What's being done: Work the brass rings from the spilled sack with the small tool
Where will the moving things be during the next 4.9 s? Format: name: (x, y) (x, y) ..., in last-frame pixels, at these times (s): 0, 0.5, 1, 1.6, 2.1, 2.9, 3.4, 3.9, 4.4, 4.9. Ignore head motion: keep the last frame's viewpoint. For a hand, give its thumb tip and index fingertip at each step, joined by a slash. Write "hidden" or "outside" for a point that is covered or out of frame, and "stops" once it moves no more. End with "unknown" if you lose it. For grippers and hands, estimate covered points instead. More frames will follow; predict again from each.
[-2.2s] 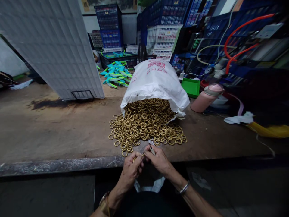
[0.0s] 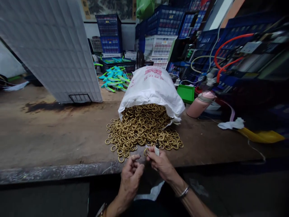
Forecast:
small white-handled blade tool: (157, 149) (150, 156) (147, 155) (143, 163) (147, 149) (143, 143) (158, 139) (162, 143) (151, 150) (151, 150)
brass ring: (146, 152) (140, 159) (139, 161) (137, 160) (137, 164) hidden hidden hidden hidden hidden
brass ring: hidden hidden hidden hidden hidden hidden hidden hidden (140, 152) (143, 157)
left hand: (145, 165)/(142, 159) (139, 162)/(140, 163) (138, 160)/(141, 165) (139, 161)/(139, 166) (138, 165)/(140, 171) unknown
right hand: (147, 150)/(149, 154) (142, 157)/(142, 160) (141, 157)/(142, 162) (146, 166)/(142, 167) (149, 152)/(145, 149) (143, 144)/(141, 142) (152, 138)/(153, 139) (152, 143)/(154, 143) (143, 149)/(143, 151) (143, 151)/(145, 157)

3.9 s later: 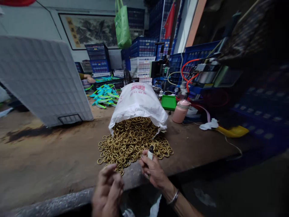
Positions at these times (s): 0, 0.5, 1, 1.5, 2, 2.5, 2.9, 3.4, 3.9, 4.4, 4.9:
small white-handled blade tool: (150, 153) (142, 162) (141, 162) (144, 168) (135, 177) (130, 158) (133, 154) (139, 165) (140, 164) (140, 168) (135, 174)
brass ring: hidden (131, 166) (135, 171) (137, 171) (131, 176) (126, 182) hidden hidden hidden hidden hidden
brass ring: hidden hidden hidden hidden hidden hidden hidden (131, 168) (133, 171) (132, 172) (128, 175)
handful of brass rings: hidden hidden hidden hidden hidden (121, 197) (121, 188) hidden hidden hidden hidden
left hand: (117, 179)/(116, 168) (132, 169)/(133, 172) (136, 171)/(138, 179) (137, 172)/(137, 180) (133, 174)/(132, 184) (124, 177)/(127, 183) (122, 172)/(125, 179) (131, 168)/(131, 171) (132, 170)/(133, 176) (128, 171)/(130, 178) (129, 176)/(130, 185)
right hand: (142, 154)/(144, 155) (133, 163)/(135, 165) (134, 165)/(137, 171) (139, 169)/(138, 173) (139, 178)/(135, 174) (136, 159)/(130, 149) (135, 156)/(131, 156) (132, 164)/(136, 174) (134, 166)/(136, 172) (135, 167)/(135, 173) (140, 177)/(134, 173)

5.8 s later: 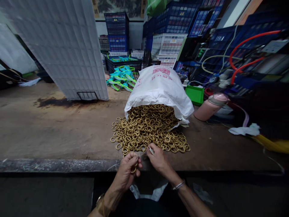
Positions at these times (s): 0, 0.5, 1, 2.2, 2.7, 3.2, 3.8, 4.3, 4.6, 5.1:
small white-handled blade tool: (151, 151) (152, 152) (150, 155) (143, 150) (151, 148) (153, 147) (150, 150) (150, 148) (149, 151) (150, 153)
handful of brass rings: (133, 169) hidden hidden (133, 173) (129, 159) hidden hidden hidden hidden hidden
left hand: (138, 156)/(138, 158) (143, 158)/(146, 159) (145, 157)/(144, 165) (137, 158)/(138, 162) (138, 153)/(138, 154) (143, 157)/(146, 158) (139, 151)/(140, 152) (140, 155)/(145, 153) (142, 155)/(144, 158) (140, 151)/(139, 157)
right hand: (147, 150)/(148, 153) (144, 156)/(145, 158) (143, 153)/(146, 159) (148, 153)/(143, 147) (145, 148)/(147, 150) (144, 150)/(143, 151) (141, 150)/(144, 155) (143, 151)/(145, 155) (142, 149)/(146, 155) (145, 151)/(146, 157)

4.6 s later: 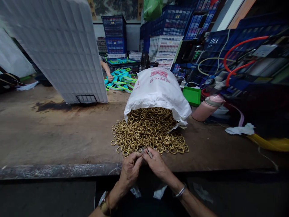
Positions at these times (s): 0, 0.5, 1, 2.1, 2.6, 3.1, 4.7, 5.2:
small white-handled blade tool: (149, 154) (151, 156) (146, 156) (157, 146) (152, 150) (151, 151) (154, 140) (155, 144)
left hand: (142, 158)/(144, 161) (140, 154)/(140, 160) (144, 160)/(142, 167) (142, 152)/(142, 153) (143, 157)/(147, 157) (143, 155)/(142, 161) unknown
right hand: (142, 151)/(146, 157) (145, 153)/(147, 159) (152, 162)/(147, 157) (152, 144)/(153, 149) (145, 150)/(146, 154) (145, 149)/(147, 157) (158, 142)/(154, 140) unknown

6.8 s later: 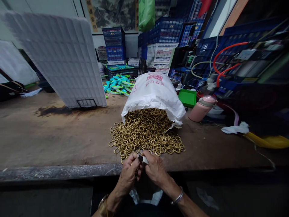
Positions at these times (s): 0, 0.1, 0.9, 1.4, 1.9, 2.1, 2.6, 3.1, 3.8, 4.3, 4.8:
small white-handled blade tool: (143, 159) (143, 159) (143, 160) (145, 156) (141, 145) (142, 143) (146, 152) (144, 156) (143, 161) (143, 148) (146, 148)
brass ring: (139, 156) (138, 156) (138, 158) (141, 165) hidden hidden hidden hidden hidden hidden hidden
handful of brass rings: hidden hidden hidden hidden (129, 175) (129, 172) hidden hidden hidden (133, 179) (131, 170)
left hand: (140, 157)/(139, 162) (140, 157)/(139, 163) (138, 157)/(137, 163) (139, 165)/(138, 170) (134, 160)/(136, 157) (132, 158)/(134, 160) (136, 155)/(138, 159) (137, 158)/(138, 164) (139, 157)/(138, 164) (138, 161)/(142, 170) (134, 157)/(135, 160)
right hand: (148, 163)/(142, 161) (148, 163)/(142, 160) (144, 163)/(140, 162) (150, 161)/(144, 157) (146, 147)/(143, 142) (148, 146)/(144, 142) (139, 153)/(140, 155) (138, 154)/(140, 159) (147, 165)/(141, 162) (147, 152)/(145, 146) (145, 148)/(143, 148)

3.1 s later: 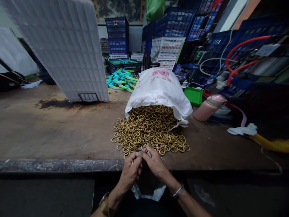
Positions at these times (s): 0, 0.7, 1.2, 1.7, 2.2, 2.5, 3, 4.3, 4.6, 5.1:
small white-handled blade tool: (149, 154) (146, 158) (146, 145) (150, 146) (151, 153) (151, 152) (147, 159) (168, 155) (168, 155) (167, 159)
brass ring: hidden hidden hidden (145, 150) (142, 153) (144, 155) (143, 156) hidden hidden hidden
handful of brass rings: hidden hidden (137, 176) (135, 167) (133, 161) hidden hidden (147, 188) hidden hidden
left hand: (142, 156)/(142, 161) (144, 155)/(142, 162) (142, 158)/(146, 167) (139, 154)/(139, 158) (142, 152)/(142, 160) (144, 154)/(145, 161) (145, 154)/(144, 163) (155, 179)/(154, 185) (146, 178)/(146, 174) (153, 182)/(153, 183)
right hand: (142, 152)/(144, 156) (150, 163)/(144, 159) (150, 149)/(148, 144) (149, 146)/(147, 145) (144, 150)/(145, 153) (145, 149)/(146, 154) (151, 162)/(145, 158) (169, 156)/(166, 156) (168, 156)/(168, 154) (161, 157)/(161, 159)

